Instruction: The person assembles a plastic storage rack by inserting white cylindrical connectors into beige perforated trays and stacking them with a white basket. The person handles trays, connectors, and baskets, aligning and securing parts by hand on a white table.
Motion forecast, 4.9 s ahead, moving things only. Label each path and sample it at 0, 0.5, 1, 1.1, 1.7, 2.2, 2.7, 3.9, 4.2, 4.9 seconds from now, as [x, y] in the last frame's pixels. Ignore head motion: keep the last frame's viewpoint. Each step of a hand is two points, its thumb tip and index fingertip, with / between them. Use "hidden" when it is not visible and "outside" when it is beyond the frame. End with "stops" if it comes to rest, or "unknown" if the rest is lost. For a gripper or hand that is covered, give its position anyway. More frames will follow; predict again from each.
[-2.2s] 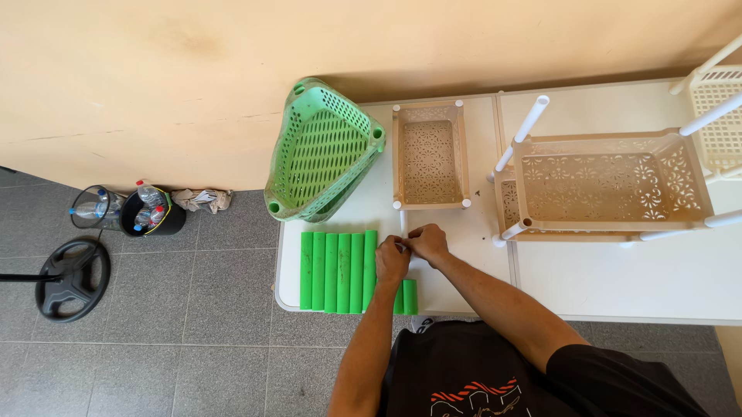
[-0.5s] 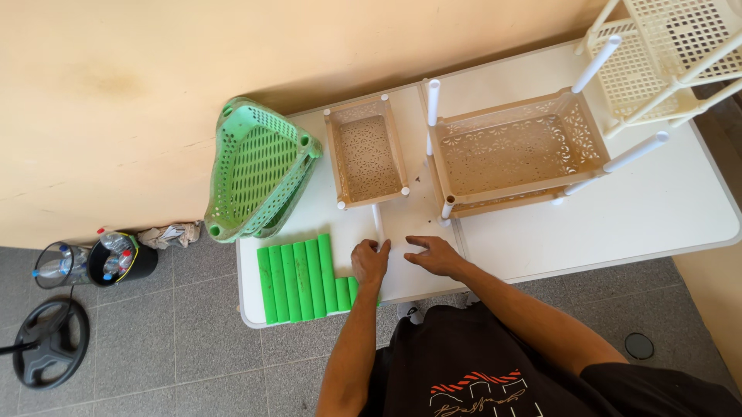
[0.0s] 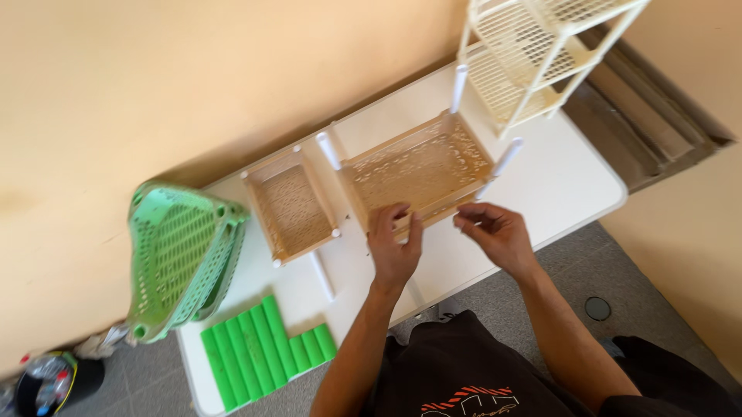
white plastic connector tube: [506, 160] [511, 161] [511, 159] [511, 155] [437, 170] [288, 245] [298, 278] [317, 274] [303, 279] [303, 279]
left hand: [417, 216]/[407, 207] [496, 181]/[500, 167] [497, 178]/[494, 170] [498, 176]/[490, 165] [437, 197]/[426, 187] [323, 260]/[312, 255] [317, 287]/[311, 286] [329, 285]/[320, 284] [322, 273]/[313, 265] [347, 166]/[328, 156]
right hand: [461, 224]/[458, 214] [489, 171]/[504, 164] [494, 169]/[500, 161] [495, 168]/[497, 152] [435, 184]/[435, 166] [317, 249]/[314, 236] [311, 280]/[316, 275] [324, 278]/[334, 264] [321, 268]/[330, 262] [335, 160]/[346, 145]

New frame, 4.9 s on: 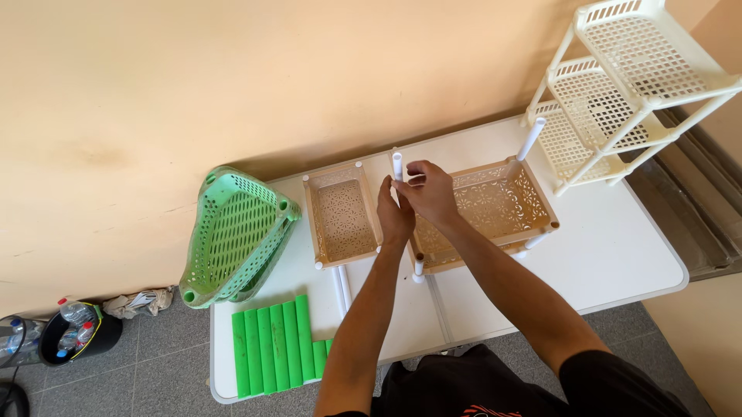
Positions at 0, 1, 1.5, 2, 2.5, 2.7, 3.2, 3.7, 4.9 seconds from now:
white plastic connector tube: [398, 171] [397, 167] [386, 192] [356, 242] [364, 281] [365, 279] [363, 280] [377, 281] [377, 281]
white plastic connector tube: [531, 139] [531, 139] [531, 139] [531, 139] [531, 139] [531, 139] [531, 139] [531, 139] [519, 153]
left hand: [403, 189]/[387, 176] [412, 187]/[402, 183] [394, 224]/[390, 211] [367, 273]/[368, 262] [376, 302]/[367, 294] [378, 306]/[373, 296] [374, 306]/[371, 295] [419, 258]/[417, 254] [505, 171]/[509, 168]
right hand: [397, 182]/[409, 170] [395, 176]/[397, 167] [392, 199]/[391, 187] [362, 255]/[362, 242] [367, 286]/[372, 283] [366, 283]/[372, 281] [362, 282]/[369, 281] [411, 233]/[398, 239] [506, 159]/[517, 158]

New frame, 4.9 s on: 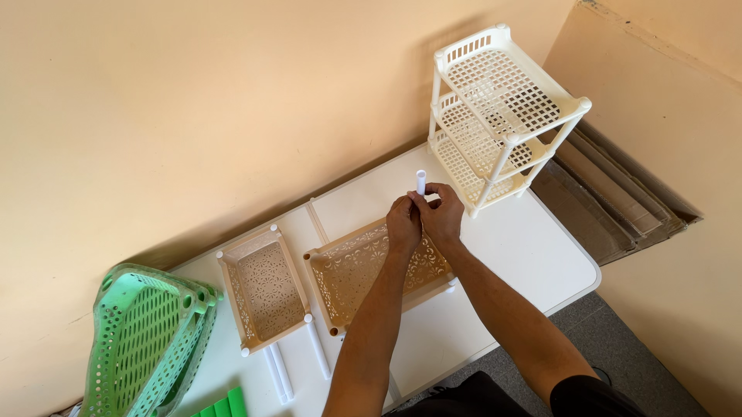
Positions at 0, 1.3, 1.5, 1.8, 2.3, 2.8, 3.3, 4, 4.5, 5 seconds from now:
white plastic connector tube: [318, 350] [318, 350] [318, 350] [318, 350] [310, 348] [303, 346] [297, 344] [283, 361] stops
white plastic connector tube: [421, 186] [234, 323] [248, 351] [281, 366] [278, 361] stops
left hand: [417, 203]/[420, 198] [289, 330]/[289, 315] [290, 355]/[289, 346] [281, 363]/[278, 360] [302, 356]/[282, 347] [305, 355]/[281, 347] [306, 354]/[283, 347] [292, 345]/[278, 340] [344, 321]/[331, 308] [346, 308]/[342, 298]
right hand: [411, 194]/[422, 190] [284, 313]/[283, 302] [282, 340]/[287, 333] [301, 354]/[311, 342] [300, 347]/[311, 338] [328, 330]/[333, 311] [310, 341]/[315, 326] [319, 355]/[324, 337] [345, 327]/[341, 315] [340, 324]/[329, 317]

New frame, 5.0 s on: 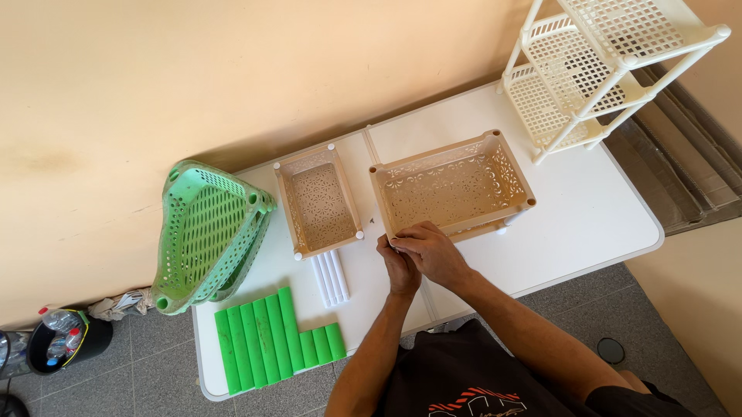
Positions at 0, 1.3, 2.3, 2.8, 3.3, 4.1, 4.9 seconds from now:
beige perforated tray: [450, 188] [453, 188] [435, 200] [433, 201] [440, 200] [452, 195] [449, 185]
beige perforated base tray with white posts: hidden hidden [436, 242] [436, 245] [444, 247] hidden [441, 221]
left hand: [401, 241]/[396, 233] [409, 243]/[393, 234] [511, 230]/[513, 217] [513, 228]/[511, 220] [518, 254]/[504, 227] [362, 191]/[359, 177] [378, 183]/[381, 179]
right hand: [403, 250]/[393, 241] [404, 250]/[400, 239] [517, 221]/[511, 211] [512, 220]/[511, 212] [519, 221]/[515, 210] [368, 172]/[374, 161] [362, 180]/[372, 175]

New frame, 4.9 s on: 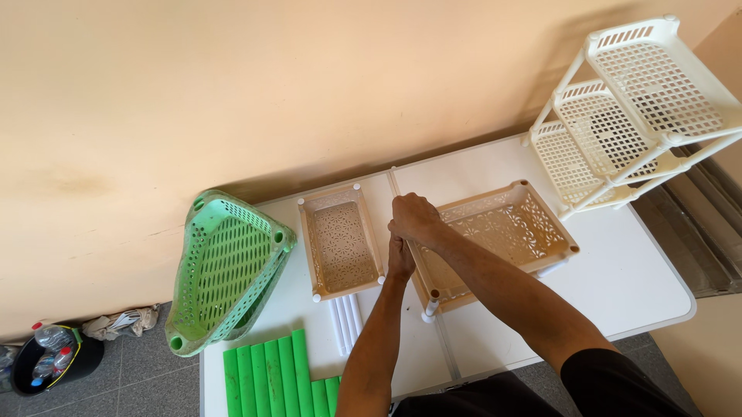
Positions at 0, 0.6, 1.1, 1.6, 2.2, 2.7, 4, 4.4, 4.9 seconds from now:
beige perforated tray: [489, 241] [482, 248] [482, 248] [460, 258] [460, 245] [481, 246] [469, 250] [476, 253] [475, 255]
beige perforated base tray with white posts: [473, 273] [476, 283] [478, 291] [469, 286] [461, 280] [480, 278] stops
left hand: [411, 228]/[413, 225] [390, 229]/[376, 212] [519, 196]/[512, 186] [523, 204]/[510, 195] [528, 193]/[525, 196] [516, 192]/[503, 183] [374, 290]/[373, 269] [369, 302]/[363, 287] [366, 305]/[360, 291]
right hand: [397, 226]/[407, 221] [461, 184]/[453, 177] [514, 207]/[506, 193] [515, 201]/[500, 201] [508, 210]/[506, 216] [542, 205]/[534, 203] [573, 246]/[562, 233] [566, 269]/[567, 249] [564, 271]/[566, 256]

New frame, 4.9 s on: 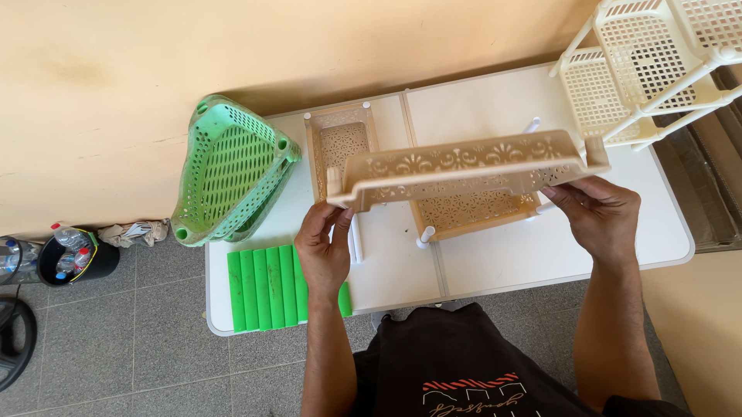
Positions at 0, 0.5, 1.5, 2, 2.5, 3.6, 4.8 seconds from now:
beige perforated tray: [461, 169] [444, 180] [447, 176] [427, 186] [369, 158] [349, 149] [345, 153]
left hand: [349, 213]/[343, 198] [346, 210]/[342, 195] [343, 198]/[340, 180] [335, 232]/[331, 221] [346, 247]/[351, 245] [354, 203]/[365, 208] [417, 249]/[411, 240]
right hand: [550, 192]/[554, 175] [544, 190]/[545, 166] [551, 204]/[562, 179] [530, 182]/[533, 154] [406, 87]/[398, 76] [353, 112]/[344, 93] [468, 246]/[463, 232]

